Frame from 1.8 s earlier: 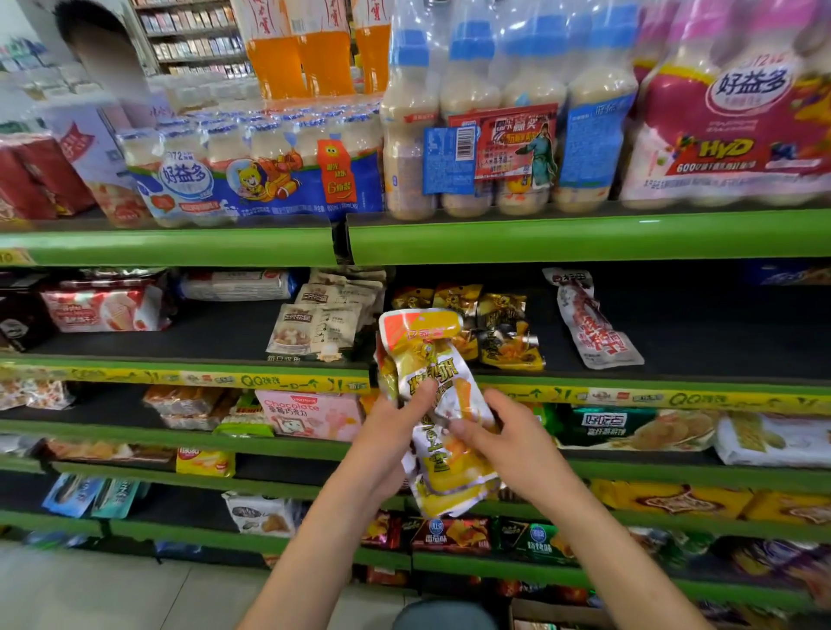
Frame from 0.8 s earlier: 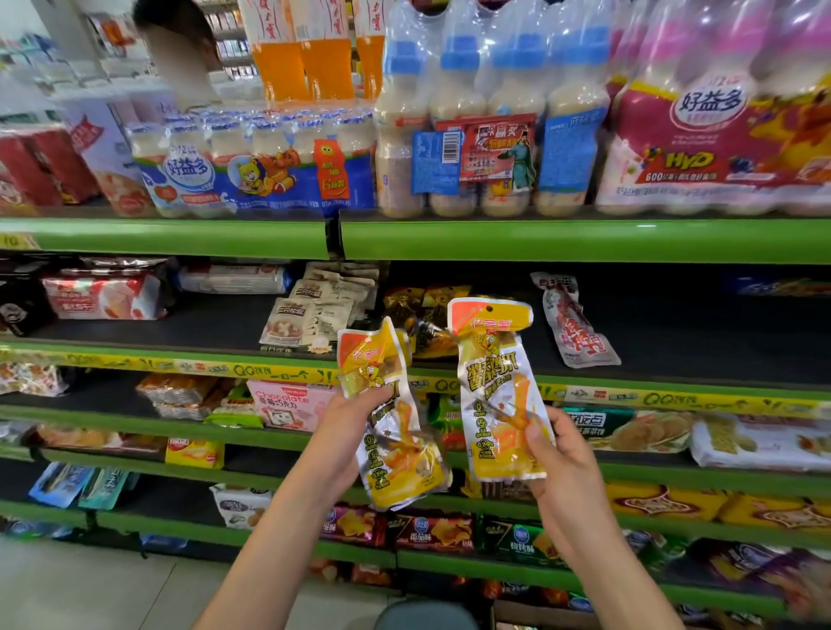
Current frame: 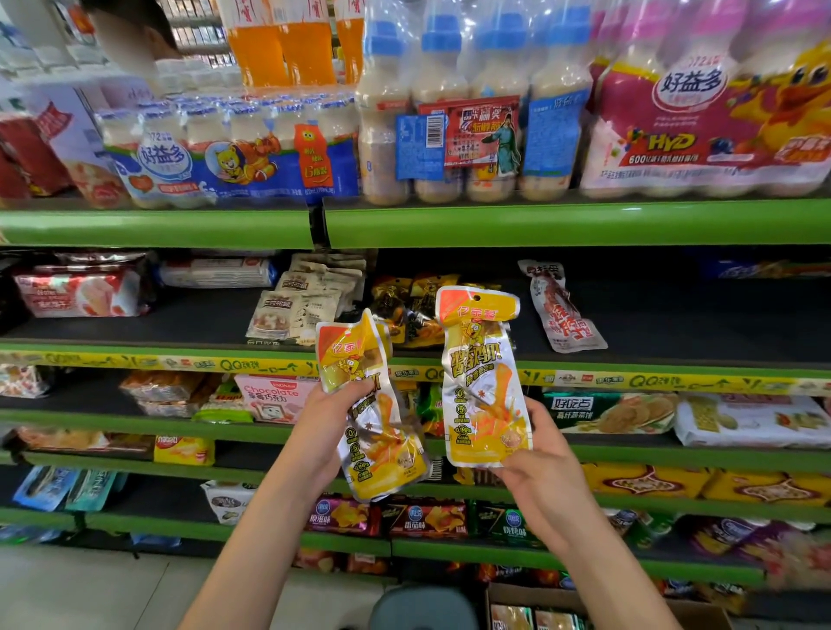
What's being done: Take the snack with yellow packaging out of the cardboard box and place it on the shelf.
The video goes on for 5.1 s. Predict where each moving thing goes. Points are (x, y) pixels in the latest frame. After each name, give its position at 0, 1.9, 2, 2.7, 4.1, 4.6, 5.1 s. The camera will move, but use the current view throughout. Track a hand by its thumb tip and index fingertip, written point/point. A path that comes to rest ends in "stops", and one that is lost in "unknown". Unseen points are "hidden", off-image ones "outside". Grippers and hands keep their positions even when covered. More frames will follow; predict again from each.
yellow snack pouch: (483, 377) hidden hidden (510, 408) (505, 303) stops
yellow snack pouch: (367, 409) (367, 409) (367, 411) (363, 413) (342, 418) (354, 416) (354, 421)
left hand: (375, 379)/(368, 370) (375, 380)/(368, 372) (375, 379)/(367, 373) (369, 383)/(362, 376) (348, 389)/(341, 379) (360, 388)/(354, 374) (358, 394)/(360, 382)

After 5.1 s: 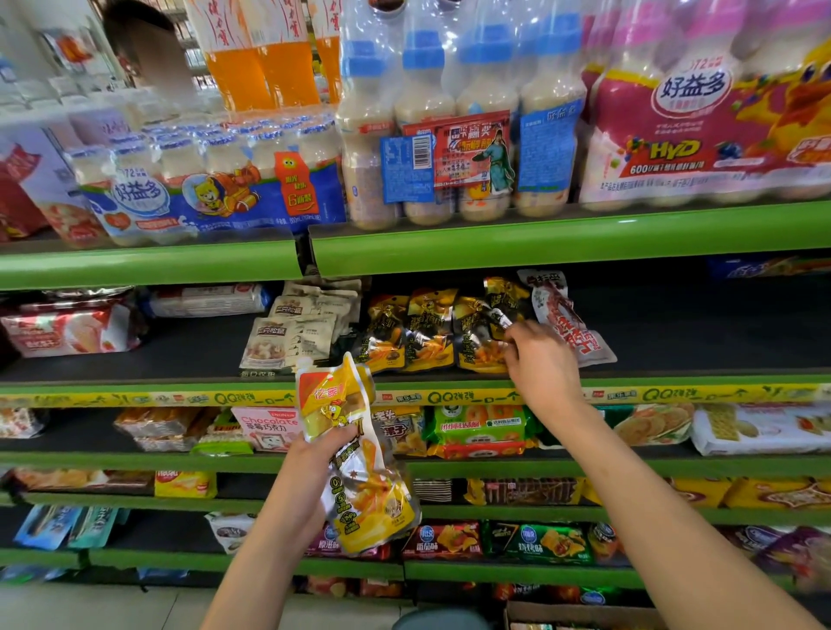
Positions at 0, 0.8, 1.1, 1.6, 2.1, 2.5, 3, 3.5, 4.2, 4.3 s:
yellow snack pouch: (513, 318) (511, 335) stops
yellow snack pouch: (356, 455) (404, 412) (443, 389) (483, 376) (469, 400) (471, 398) (472, 397) (476, 398) stops
yellow snack pouch: hidden (378, 397) (411, 382) (395, 392) (394, 397) (398, 396) (400, 396) stops
left hand: (359, 427)/(360, 412) (408, 385)/(407, 380) (418, 418)/(428, 380) (375, 401)/(379, 381) (372, 403)/(374, 386) (365, 394)/(381, 386) (371, 394)/(383, 387) (375, 395)/(384, 387) stops
right hand: (513, 347)/(511, 342) (411, 414)/(425, 418) (448, 385)/(450, 397) (489, 380)/(479, 367) (477, 399)/(484, 365) (478, 398)/(479, 364) stops

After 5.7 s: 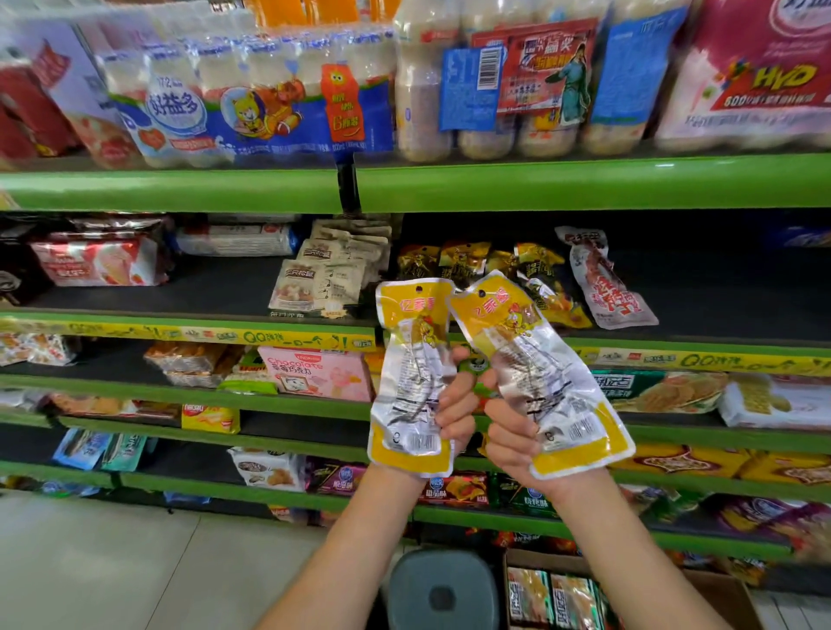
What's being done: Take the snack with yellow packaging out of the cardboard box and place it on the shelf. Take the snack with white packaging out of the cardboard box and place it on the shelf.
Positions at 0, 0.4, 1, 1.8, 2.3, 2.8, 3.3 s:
yellow snack pouch: hidden hidden (512, 356) (518, 282) (505, 280) (477, 278) hidden
yellow snack pouch: hidden hidden (423, 353) (432, 285) (436, 279) (425, 282) hidden

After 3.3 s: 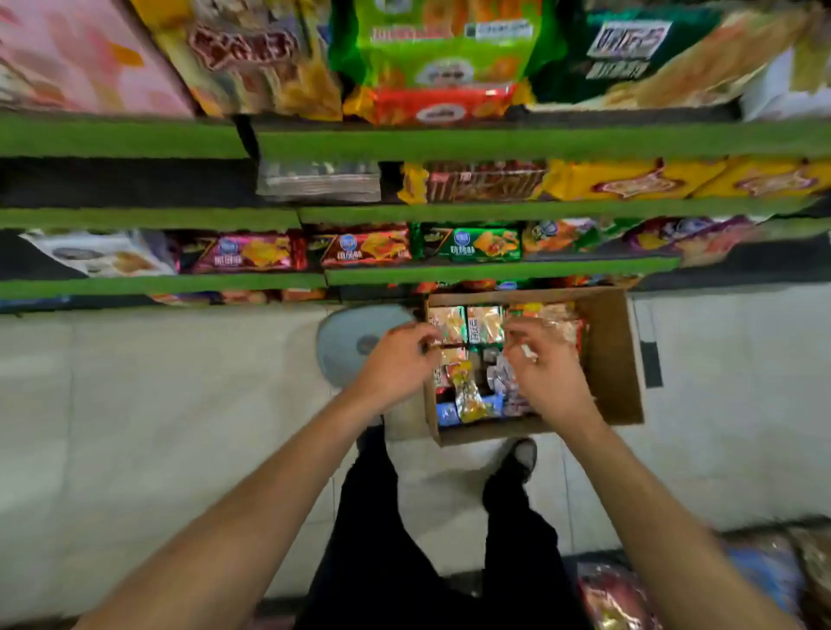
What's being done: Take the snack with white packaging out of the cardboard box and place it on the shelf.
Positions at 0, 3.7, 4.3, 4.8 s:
yellow snack pouch: (467, 391) (547, 375) (597, 374) (680, 381)
bunch of white snack pouches: (509, 386) (579, 382) (674, 389) outside
left hand: (434, 354)/(440, 343) (550, 386)/(544, 368) (595, 386)/(595, 369) (676, 384)/(670, 354)
right hand: (508, 346)/(497, 330) (548, 379)/(541, 375) (598, 379)/(584, 372) (696, 367)/(664, 348)

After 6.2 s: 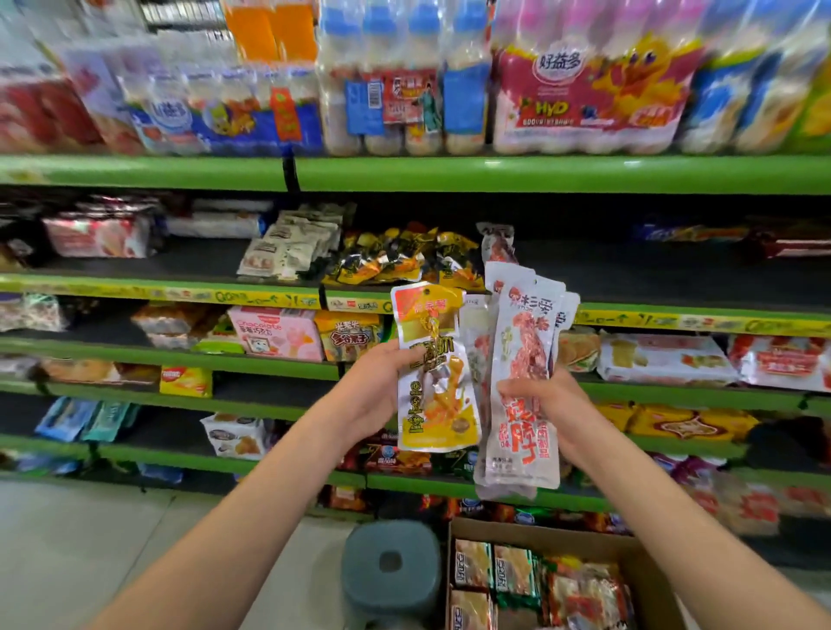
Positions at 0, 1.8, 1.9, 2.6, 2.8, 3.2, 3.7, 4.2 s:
yellow snack pouch: (435, 368) hidden hidden hidden hidden (391, 284) (396, 254) (382, 258)
bunch of white snack pouches: (522, 379) (481, 307) (479, 306) (489, 315) (491, 313) (494, 312) (492, 312) (511, 315)
right hand: (490, 388)/(507, 357) (461, 311)/(478, 296) (459, 312)/(475, 295) (468, 313)/(479, 303) (471, 313)/(481, 305) (472, 311)/(482, 300) (472, 310)/(478, 304) (492, 312)/(496, 300)

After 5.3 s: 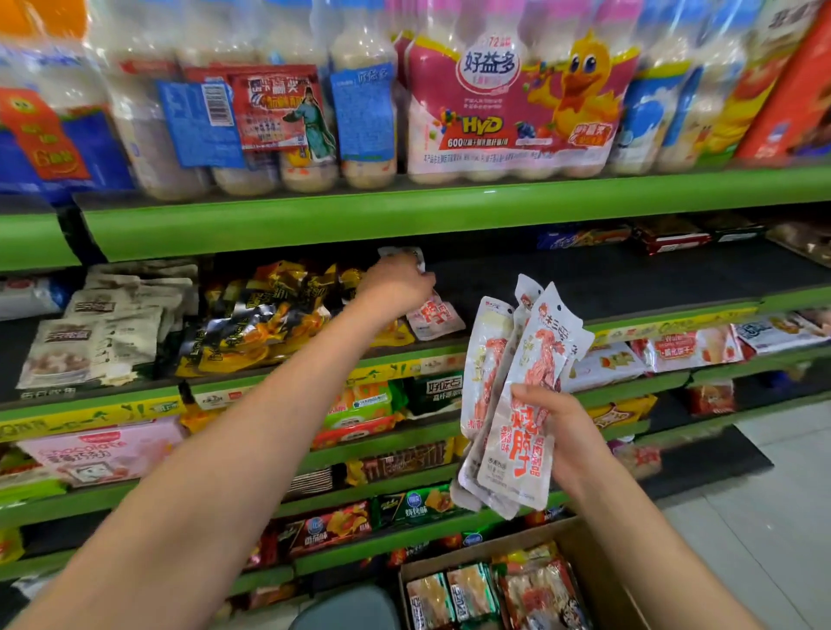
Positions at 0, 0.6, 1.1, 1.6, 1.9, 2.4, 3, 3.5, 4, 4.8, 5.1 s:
bunch of white snack pouches: (519, 396) (568, 396) (569, 411) (540, 412) (536, 414) (534, 413) (548, 413) (537, 410) (541, 410) (566, 404) (577, 389)
white and red snack pouch: (423, 296) (457, 283) (476, 392) (451, 397) (446, 400) (460, 413) (440, 431) (433, 421) (433, 412) (448, 390) (435, 314)
left hand: (429, 275)/(416, 278) (469, 283)/(465, 271) (461, 388)/(467, 371) (435, 392)/(443, 375) (426, 392)/(433, 376) (447, 386)/(461, 368) (430, 380)/(456, 384) (421, 370)/(454, 378) (415, 363)/(456, 377) (474, 368)/(462, 334) (473, 290)/(443, 261)
right hand: (505, 396)/(495, 375) (555, 391)/(539, 372) (546, 424)/(540, 386) (522, 427)/(519, 387) (515, 429)/(511, 391) (514, 429)/(508, 389) (535, 428)/(525, 394) (517, 431)/(515, 396) (530, 420)/(521, 393) (556, 414)/(540, 385) (571, 395)/(566, 377)

